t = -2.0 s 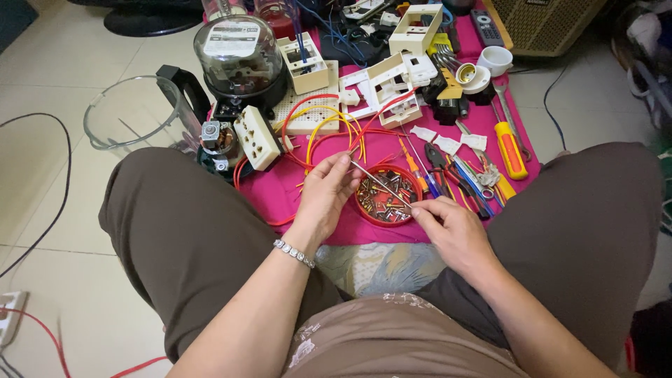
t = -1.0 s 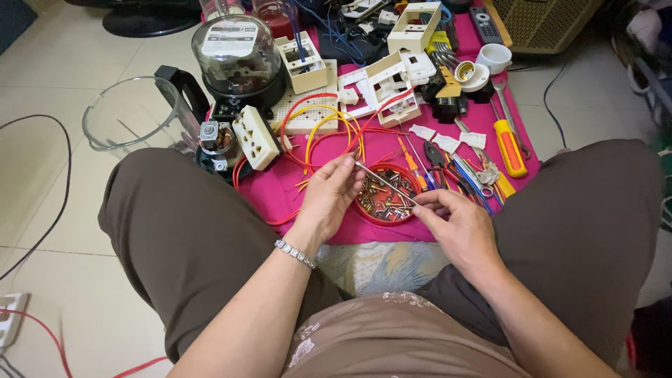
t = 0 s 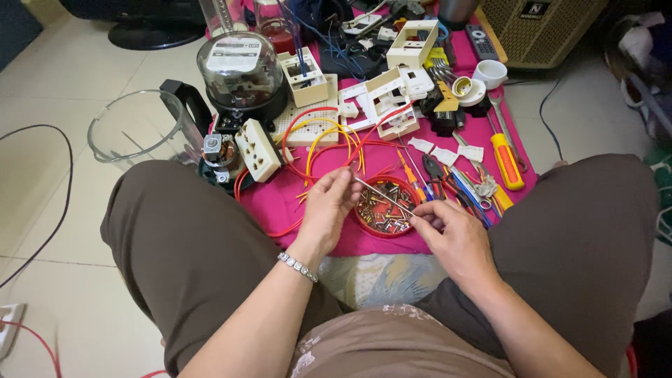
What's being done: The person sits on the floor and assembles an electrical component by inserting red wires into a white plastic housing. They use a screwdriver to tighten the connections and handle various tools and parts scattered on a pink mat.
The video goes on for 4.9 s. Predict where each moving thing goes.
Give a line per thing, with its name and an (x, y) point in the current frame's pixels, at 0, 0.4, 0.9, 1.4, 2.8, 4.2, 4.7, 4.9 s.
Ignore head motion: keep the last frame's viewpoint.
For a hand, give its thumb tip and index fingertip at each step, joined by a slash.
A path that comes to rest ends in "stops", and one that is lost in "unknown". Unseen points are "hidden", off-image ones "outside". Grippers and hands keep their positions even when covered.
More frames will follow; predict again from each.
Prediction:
long screwdriver with red handle: (407, 211) (431, 185) (419, 167) stops
small metal screw: (355, 177) (358, 167) (364, 166) (361, 167) (357, 167) (355, 167) (356, 173) (375, 188)
beige plastic switch box: (391, 104) (391, 104) (391, 104) (363, 92) (365, 113) stops
small white switch module: hidden hidden hidden hidden (430, 140) (402, 172) stops
small white switch module: (444, 155) (444, 155) (444, 155) (444, 155) (444, 155) (434, 146) (446, 158) (446, 158)
left hand: (345, 172)/(349, 169) (350, 170)/(352, 165) (359, 174)/(362, 168) (357, 174)/(359, 168) (352, 175)/(352, 169) (349, 174)/(352, 169) (347, 179)/(352, 169) (367, 196)/(364, 178)
right hand: (415, 223)/(414, 216) (440, 188)/(438, 184) (417, 125)/(430, 126) (382, 110)/(387, 112) (443, 140)/(442, 141) (443, 146)/(449, 140) (416, 185)/(412, 177) (394, 199)/(391, 186)

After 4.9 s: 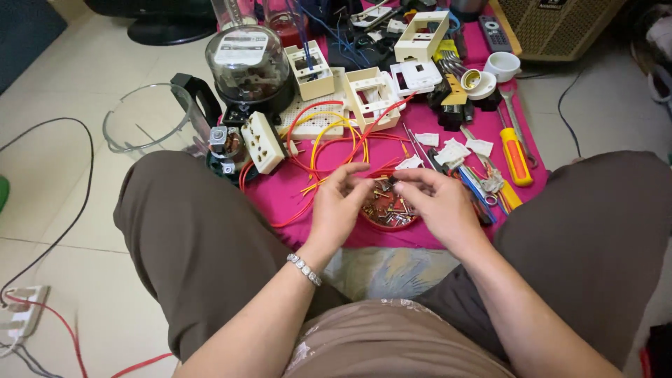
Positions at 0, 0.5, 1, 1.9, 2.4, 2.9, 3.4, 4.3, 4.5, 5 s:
small metal screw: (380, 178) (386, 185) (413, 170) (415, 169) (414, 168) hidden hidden hidden (361, 220) hidden
red wire: (349, 160) (349, 160) (345, 166) (348, 159) (351, 181) (368, 197) (377, 189) (382, 199) (369, 194) (375, 190)
left hand: (371, 186)/(369, 168) (379, 184)/(379, 172) (352, 193)/(353, 172) (352, 189)/(350, 161) (347, 178)/(348, 178) (360, 200)/(362, 199) (376, 181)/(386, 182) (388, 193)/(391, 188) (365, 167)/(368, 163) (376, 183)/(380, 182)
right hand: (399, 190)/(396, 176) (397, 185)/(396, 178) (422, 169)/(417, 167) (427, 167)/(421, 169) (422, 167)/(417, 167) (433, 157)/(426, 157) (370, 219)/(365, 214) (370, 225)/(366, 221) (370, 215)/(365, 211) (419, 168)/(414, 169)

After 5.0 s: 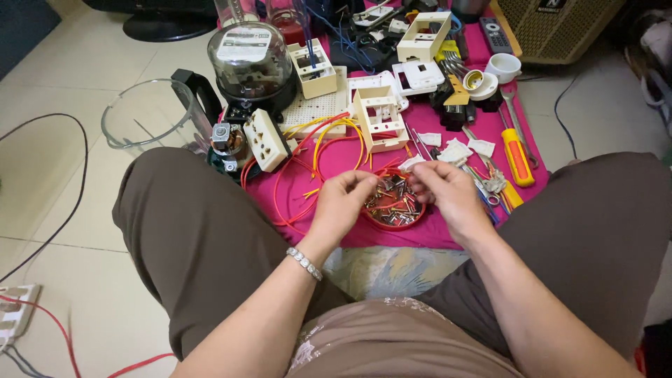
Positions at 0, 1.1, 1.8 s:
right hand: (418, 168)/(413, 170) (406, 175)/(402, 174) (408, 179)/(402, 176)

